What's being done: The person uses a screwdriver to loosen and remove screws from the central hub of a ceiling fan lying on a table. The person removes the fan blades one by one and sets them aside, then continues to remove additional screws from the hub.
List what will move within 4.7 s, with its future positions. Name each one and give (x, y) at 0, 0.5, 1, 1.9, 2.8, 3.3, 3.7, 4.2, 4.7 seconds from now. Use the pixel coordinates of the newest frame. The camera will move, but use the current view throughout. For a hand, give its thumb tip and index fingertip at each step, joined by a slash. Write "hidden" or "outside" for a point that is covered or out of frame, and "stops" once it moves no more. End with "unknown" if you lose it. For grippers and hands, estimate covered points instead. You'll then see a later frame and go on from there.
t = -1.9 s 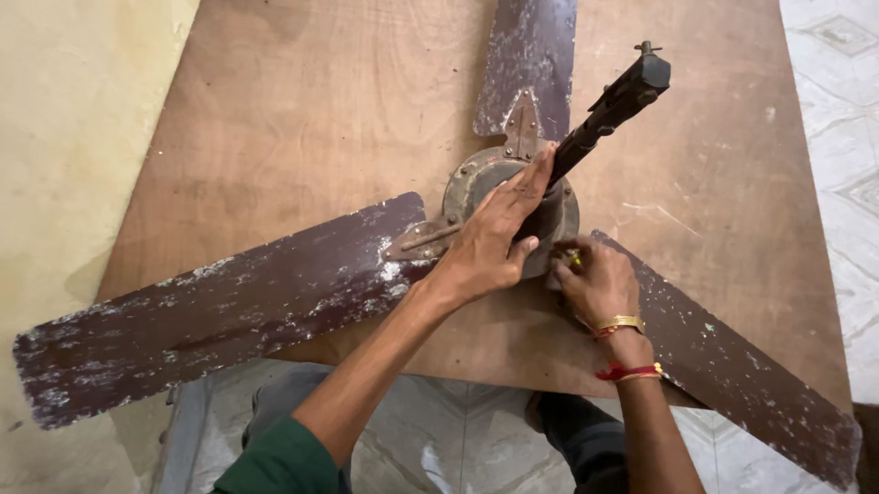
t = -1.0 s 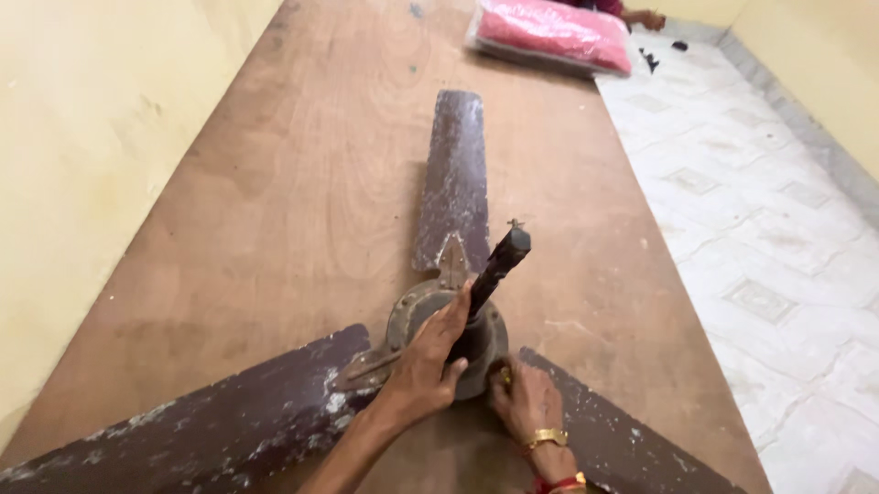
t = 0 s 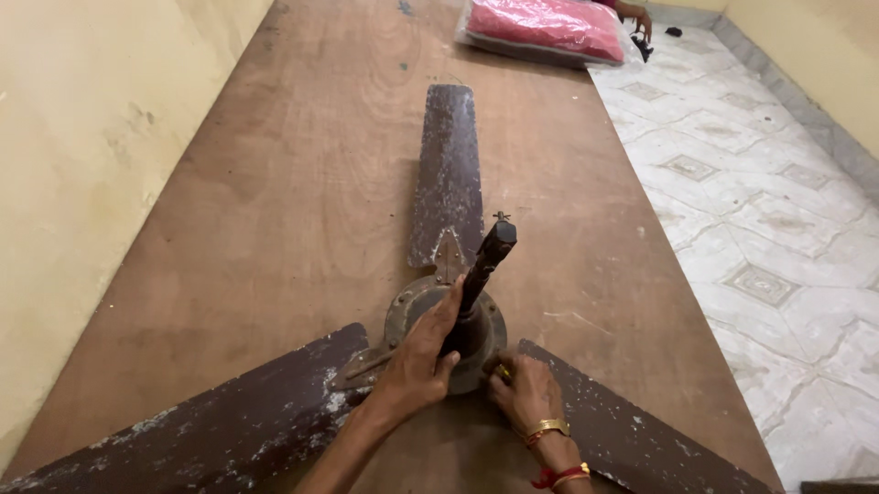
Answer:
small yellow screwdriver: (501, 372) (524, 354) (513, 351) (512, 353) stops
right hand: (489, 372)/(488, 360) (506, 345)/(514, 345) (496, 345)/(508, 348) (495, 346)/(505, 339) (498, 343)/(507, 342) (502, 346)/(509, 341) (497, 353)/(506, 351) (500, 349)/(513, 353) (502, 352)/(513, 353)

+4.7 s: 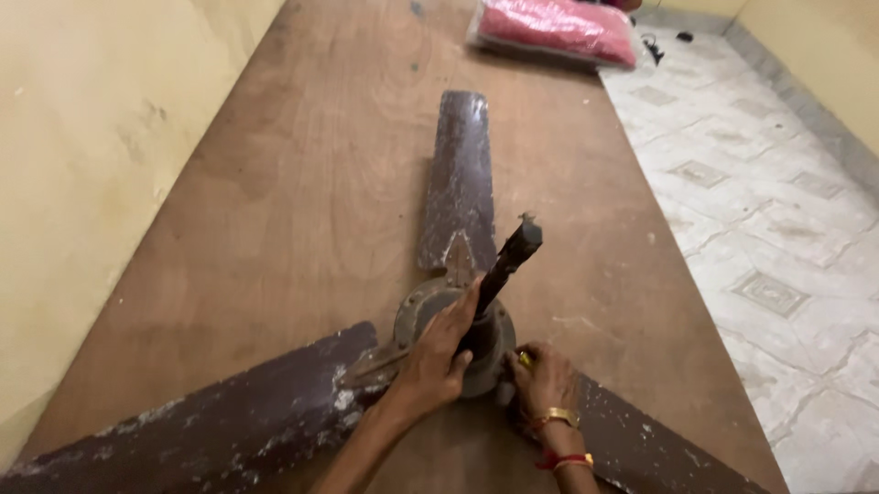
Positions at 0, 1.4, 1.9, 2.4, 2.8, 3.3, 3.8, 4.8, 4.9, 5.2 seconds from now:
right hand: (508, 354)/(519, 356) (517, 350)/(520, 339) (509, 350)/(516, 352) (507, 347)/(515, 347) (505, 348)/(510, 337) (513, 357)/(512, 345) (509, 355)/(511, 347) (508, 357)/(514, 343) (505, 353)/(510, 347) (513, 359)/(505, 342)

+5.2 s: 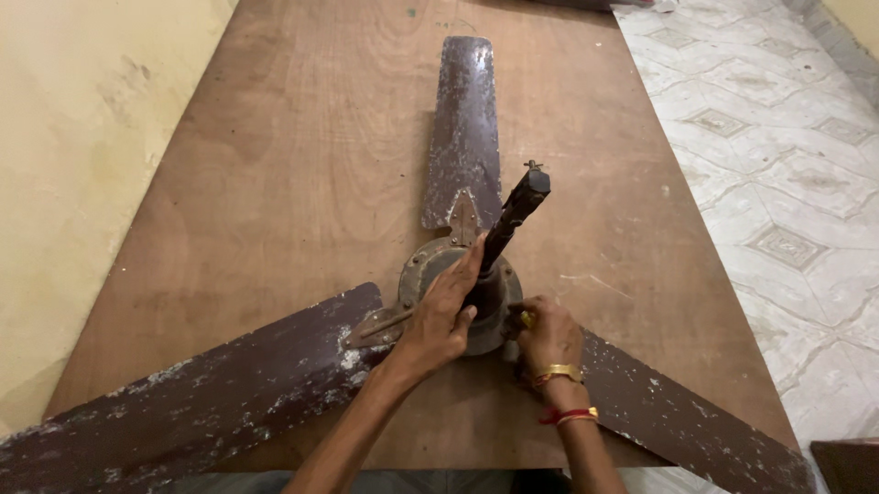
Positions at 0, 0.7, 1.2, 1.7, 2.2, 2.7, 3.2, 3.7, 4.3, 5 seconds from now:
small yellow screwdriver: (526, 318) (527, 318) (526, 321) (535, 317) (532, 319) (522, 318) (524, 315) (542, 335) (494, 376) (539, 325)
small dark screw: hidden hidden hidden hidden hidden hidden hidden (494, 337) (462, 392) (457, 395)
right hand: (522, 322)/(514, 305) (512, 312)/(519, 311) (520, 319)/(515, 304) (518, 310)/(522, 303) (515, 319)/(523, 295) (509, 320)/(510, 307) (517, 315)/(513, 301) (510, 342)/(509, 332) (485, 381)/(491, 372) (503, 323)/(528, 323)

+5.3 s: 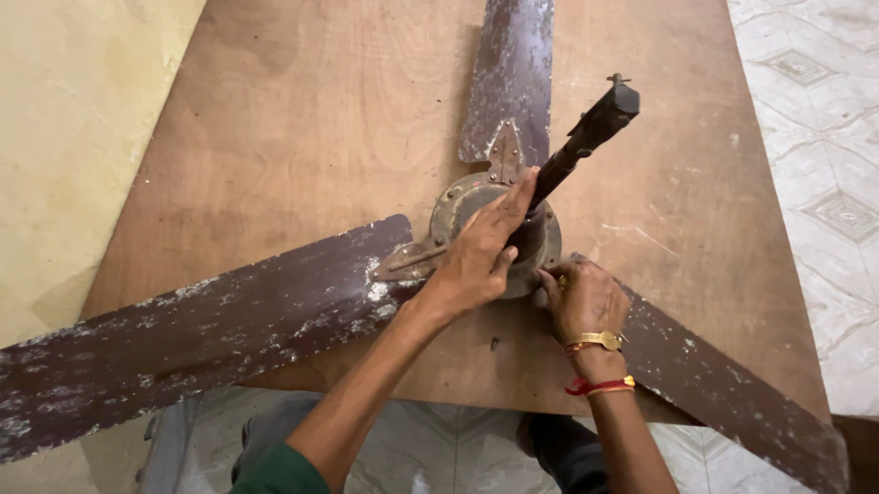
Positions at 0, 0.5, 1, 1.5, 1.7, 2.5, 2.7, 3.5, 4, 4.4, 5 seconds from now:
ceiling fan with hub and downrod: (497, 233) (497, 234) (497, 233) (496, 234) (496, 234) (494, 230) (494, 230) (489, 214) stops
small yellow screwdriver: (562, 281) (559, 279) (566, 280) (569, 277) (570, 276) (576, 270) (590, 274) (549, 357) (545, 365) (560, 342) (562, 344)
small dark screw: hidden hidden hidden hidden hidden (549, 259) (559, 257) (529, 315) (537, 292) stops
left hand: (508, 249)/(530, 171) (510, 248)/(523, 167) (508, 247)/(523, 166) (508, 245)/(517, 164) (509, 245)/(518, 165) (496, 241)/(496, 155) (495, 239)/(497, 156) (510, 313)/(519, 293) (516, 301)/(527, 280) (510, 293)/(520, 277) (516, 299)/(525, 280)
right hand: (538, 273)/(551, 275) (545, 279)/(545, 277) (545, 273)/(547, 267) (550, 284)/(534, 273) (550, 306)/(535, 278) (552, 256)/(556, 254) (562, 247)/(558, 246) (524, 306)/(515, 312) (534, 292)/(520, 303) (537, 295)/(526, 278) (534, 294)/(521, 288)

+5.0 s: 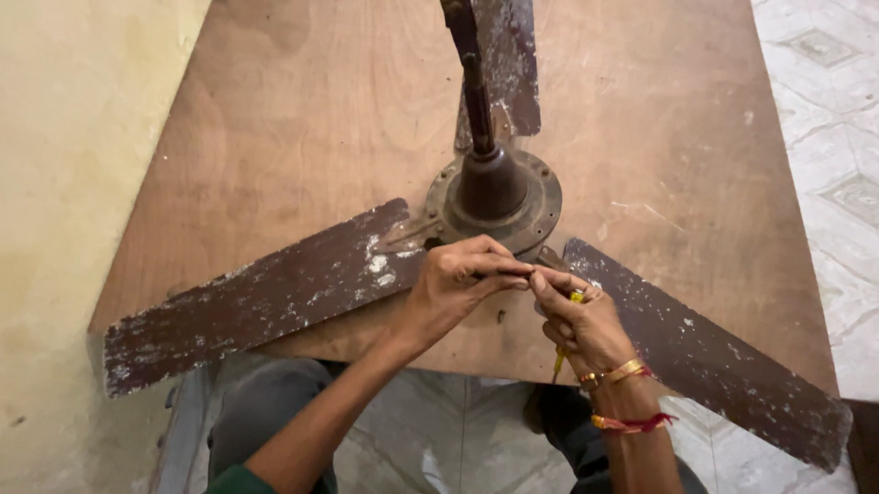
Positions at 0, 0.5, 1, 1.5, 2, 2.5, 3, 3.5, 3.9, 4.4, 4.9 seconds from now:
ceiling fan with hub and downrod: (493, 198) (493, 198) (493, 198) (493, 198) (493, 198) (493, 198) (461, 294) (487, 289) (501, 285) (514, 277) (513, 275)
worn brown fan blade: (702, 354) (702, 354) (702, 354) (702, 354) (705, 389) (653, 417) (655, 437) (690, 451) (702, 449) (729, 405) (716, 415)
small yellow screwdriver: (567, 331) (570, 331) (544, 315) (621, 314) (667, 397) (641, 431) (613, 431) (604, 406) (587, 383) (575, 327) hidden
small dark screw: (532, 273) (526, 285) (522, 323) (511, 392) stops
left hand: (518, 283)/(529, 264) (518, 302)/(526, 283) (512, 273)/(499, 268) outside outside (389, 366)/(380, 317) (464, 176)/(421, 140) (537, 179)/(526, 141) (545, 187)/(576, 128) (574, 204)/(614, 134) (565, 194)/(611, 128)
right hand: (539, 280)/(527, 273) (536, 289)/(521, 288) (525, 318)/(526, 308) (593, 298)/(596, 289) (679, 339)/(674, 325) (662, 384)/(664, 378) (635, 369)/(638, 364) (610, 345)/(608, 338) (591, 322)/(588, 316) (562, 261)/(556, 285) (572, 270)/(572, 283)

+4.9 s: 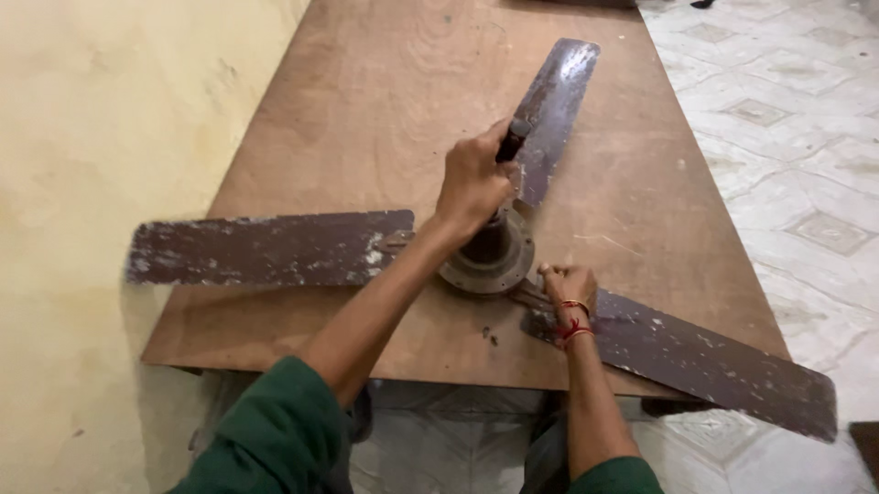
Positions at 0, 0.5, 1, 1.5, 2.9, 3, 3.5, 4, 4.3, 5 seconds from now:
worn brown fan blade: (679, 357) (680, 366) (676, 357) (722, 355) stops
small yellow screwdriver: hidden hidden hidden hidden (595, 351) (602, 350) (560, 319) (518, 289) (497, 281) (479, 290)
small dark screw: (493, 340) (493, 340) (493, 340) (493, 340) (493, 340) (493, 340) (490, 321) (484, 283) (463, 271) (452, 278)
left hand: (503, 167)/(522, 118) (524, 166)/(537, 123) (521, 169)/(546, 128) (514, 158)/(518, 122) (504, 158)/(498, 136) (500, 164)/(498, 146) (503, 164)/(494, 136) (493, 195)/(490, 149) stops
right hand: (548, 265)/(552, 279) (655, 370)/(660, 412) (672, 376)/(694, 422) (686, 302)/(683, 321) (601, 282)/(599, 305) (600, 277)/(595, 300) (491, 328)/(508, 323) (495, 297)/(502, 296) (477, 284)/(479, 274) (461, 289)/(467, 277)

